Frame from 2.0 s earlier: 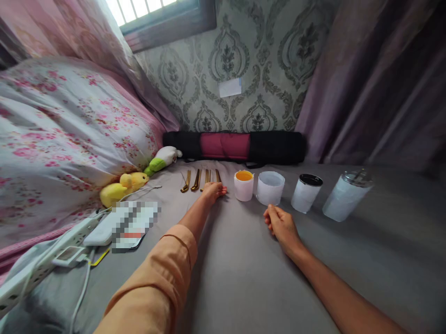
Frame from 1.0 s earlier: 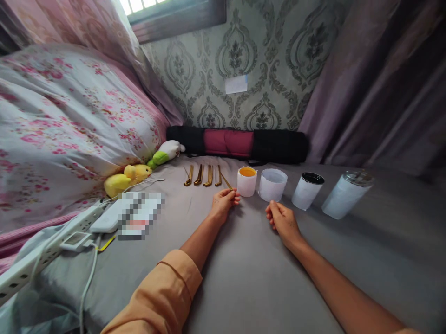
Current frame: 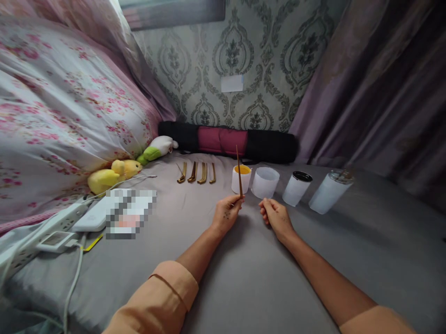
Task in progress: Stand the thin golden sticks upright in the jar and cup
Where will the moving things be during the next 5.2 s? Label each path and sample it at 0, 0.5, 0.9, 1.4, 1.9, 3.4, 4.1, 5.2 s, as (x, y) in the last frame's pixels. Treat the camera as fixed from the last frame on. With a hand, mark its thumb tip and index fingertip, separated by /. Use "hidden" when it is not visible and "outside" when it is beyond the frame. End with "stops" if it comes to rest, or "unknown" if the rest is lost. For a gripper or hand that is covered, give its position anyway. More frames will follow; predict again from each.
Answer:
thin golden stick: (240, 174) (260, 181) (263, 195) (267, 199) (272, 197) (275, 203) (275, 204) (283, 207)
left hand: (243, 202)/(247, 198) (248, 206)/(255, 203) (247, 211)/(257, 206) (247, 211)/(256, 210) (249, 212)/(254, 209) (253, 213)/(257, 212) (253, 213)/(257, 211) (248, 208)/(251, 208)
right hand: (264, 199)/(260, 207) (265, 199)/(260, 200) (264, 201)/(260, 195) (268, 197)/(263, 196) (270, 197)/(265, 197) (291, 195)/(283, 196) (317, 186)/(306, 189) (330, 192)/(325, 195)

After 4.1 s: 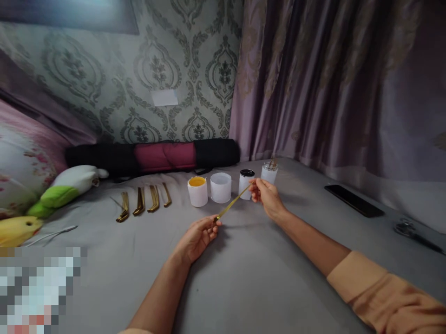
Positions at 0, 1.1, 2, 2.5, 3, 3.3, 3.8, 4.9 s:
thin golden stick: (232, 203) (239, 204) (292, 157) (297, 146) (286, 150) (280, 156) (275, 161) (271, 165)
left hand: (215, 220)/(219, 216) (210, 217)/(213, 216) (208, 218)/(210, 215) stops
right hand: (256, 178)/(250, 182) (265, 180)/(263, 183) (324, 134)/(320, 137) (325, 123)/(317, 126) (302, 127)/(297, 131) (291, 136)/(286, 140) (283, 147)/(279, 151) (279, 157)/(276, 161)

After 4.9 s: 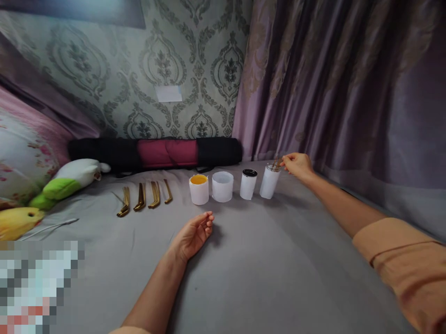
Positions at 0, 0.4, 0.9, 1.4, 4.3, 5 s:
right hand: (284, 158)/(281, 162) (284, 158)/(280, 161) (282, 157)/(279, 159) (283, 157)/(280, 159) (288, 159)/(285, 170) (233, 193)/(232, 200)

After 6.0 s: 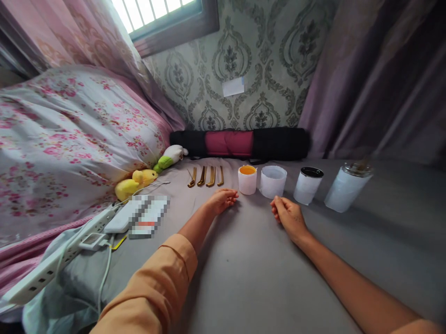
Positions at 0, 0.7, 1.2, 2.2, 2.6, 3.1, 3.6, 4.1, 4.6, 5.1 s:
left hand: (237, 194)/(236, 193) (226, 182)/(224, 182) (223, 182)/(223, 181) stops

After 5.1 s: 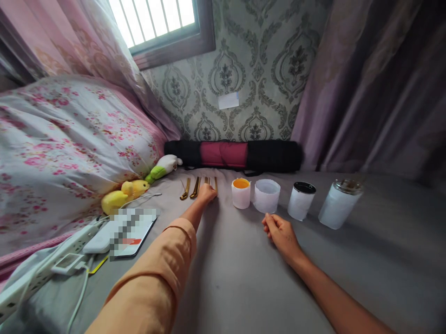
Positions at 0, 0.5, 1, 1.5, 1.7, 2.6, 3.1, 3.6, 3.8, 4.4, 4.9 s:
thin golden stick: hidden (217, 186) (219, 189) (222, 195) (223, 197) (223, 194) (232, 187) (251, 188) (257, 192) (267, 205) (271, 209)
left hand: (215, 195)/(216, 194) (221, 191)/(220, 191) (224, 195)/(224, 194) (230, 203)/(230, 200) (231, 207)/(232, 204) (233, 210)/(236, 207) (236, 213)/(241, 208) (240, 218)/(248, 214) (242, 221)/(249, 216) (243, 225)/(250, 218) (244, 227)/(251, 222)
right hand: (266, 215)/(263, 225) (266, 215)/(264, 225) (266, 215)/(264, 225) (265, 215)/(263, 225) (265, 216)/(263, 225) (264, 216)/(263, 225) (263, 217)/(262, 224) (262, 218)/(260, 222) (262, 219)/(259, 221) (263, 219)/(260, 219) (262, 222)/(259, 216)

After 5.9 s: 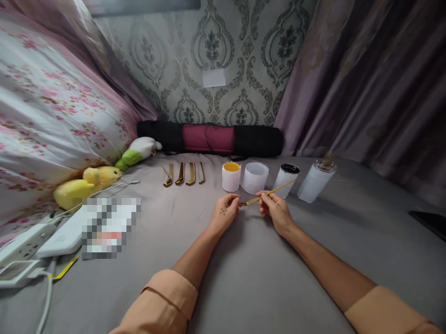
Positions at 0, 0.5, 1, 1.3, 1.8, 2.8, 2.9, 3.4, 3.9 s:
thin golden stick: (266, 194) (268, 194) (268, 197) (268, 197) (267, 198) (268, 198) (270, 199) (309, 186) (354, 158)
left hand: (240, 199)/(243, 200) (247, 203)/(250, 206) (248, 208)/(250, 208) (247, 208)/(250, 208) (246, 207)/(248, 207) (244, 204)/(247, 207) (243, 203)/(248, 207) (239, 203)/(243, 203) (239, 204)/(242, 203)
right hand: (262, 194)/(258, 196) (265, 193)/(259, 197) (268, 193)/(260, 199) (273, 191)/(264, 197) (301, 180)/(289, 184) (299, 181)/(297, 187) (302, 181)/(300, 186) (349, 167)/(347, 171) (421, 131)/(410, 138)

